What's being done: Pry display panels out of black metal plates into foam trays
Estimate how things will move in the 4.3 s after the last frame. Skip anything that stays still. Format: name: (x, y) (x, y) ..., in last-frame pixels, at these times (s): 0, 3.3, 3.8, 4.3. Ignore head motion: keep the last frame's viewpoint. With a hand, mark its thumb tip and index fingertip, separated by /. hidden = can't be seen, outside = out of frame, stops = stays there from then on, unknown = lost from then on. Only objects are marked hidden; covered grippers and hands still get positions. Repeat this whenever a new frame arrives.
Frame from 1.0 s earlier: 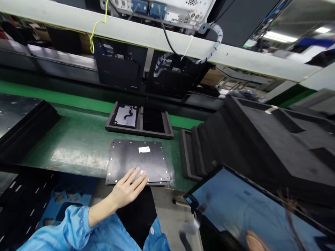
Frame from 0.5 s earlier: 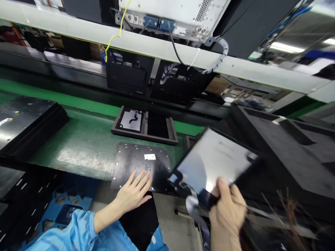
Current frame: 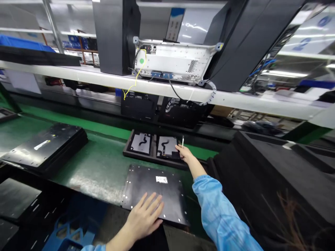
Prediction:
bunch of black metal plates: (155, 193) hidden hidden outside
left hand: (160, 221)/(163, 204) outside outside outside

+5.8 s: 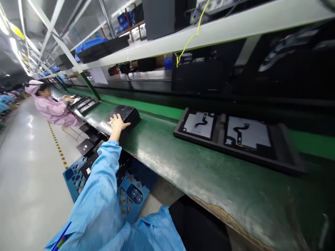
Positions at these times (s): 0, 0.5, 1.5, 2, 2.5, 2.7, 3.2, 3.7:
thin metal pry tool: outside outside (317, 239) outside outside outside outside outside
black metal plate with two labels: (120, 116) (127, 143) (222, 185) (218, 184) (218, 184) (218, 184) (218, 184) (224, 181)
left hand: (129, 123)/(118, 114) (121, 153)/(134, 145) (222, 190)/(227, 173) (240, 177)/(239, 164) (240, 178)/(239, 165) (240, 179)/(238, 166) (240, 203)/(245, 179) (230, 194)/(247, 195)

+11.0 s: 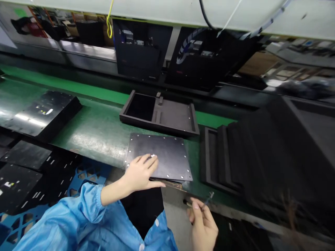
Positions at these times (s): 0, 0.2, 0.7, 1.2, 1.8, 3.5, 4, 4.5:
thin metal pry tool: (207, 202) (183, 195) (173, 190) (174, 191) (180, 188) hidden (231, 135) hidden
left hand: (160, 178)/(157, 160) (157, 158)/(153, 145) (171, 147)/(168, 136) (171, 148)/(168, 137) (160, 178)/(174, 165) (163, 178)/(173, 173) (162, 181)/(166, 164) (163, 182)/(167, 163)
right hand: (194, 203)/(191, 200) (182, 203)/(177, 197) (173, 198)/(168, 194) (173, 197)/(168, 193) (185, 197)/(179, 196) unknown

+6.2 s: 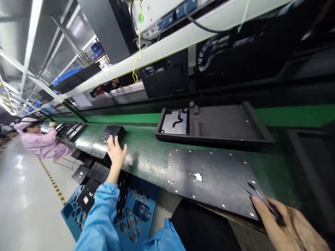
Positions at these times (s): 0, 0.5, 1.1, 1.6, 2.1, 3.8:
thin metal pry tool: hidden hidden (275, 199) outside outside (265, 238)
black metal plate with yellow marks: (111, 135) (114, 141) (168, 174) (222, 181) (215, 179) (211, 178)
left hand: (126, 146)/(117, 138) (113, 154)/(111, 144) (141, 187)/(157, 177) (209, 202)/(214, 187) (228, 168)/(215, 148) (231, 167)/(218, 150)

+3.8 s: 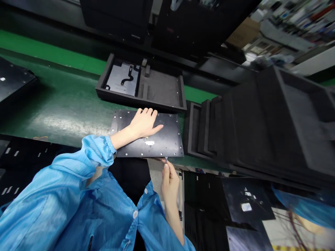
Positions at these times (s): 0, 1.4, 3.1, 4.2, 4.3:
thin metal pry tool: (166, 161) (150, 161) (225, 43) (173, 142) hidden
black metal plate with yellow marks: (147, 134) (154, 124) (146, 135) (149, 136) (149, 138)
black display panel: hidden (144, 146) (164, 79) (163, 84) (163, 84)
left hand: (162, 124)/(155, 112) (156, 133)/(165, 128) (150, 157)/(157, 141) (118, 133)/(109, 116) (117, 133)/(112, 116)
right hand: (167, 165)/(162, 160) (153, 150)/(148, 146) (203, 50)/(197, 56) (167, 144)/(170, 139) unknown

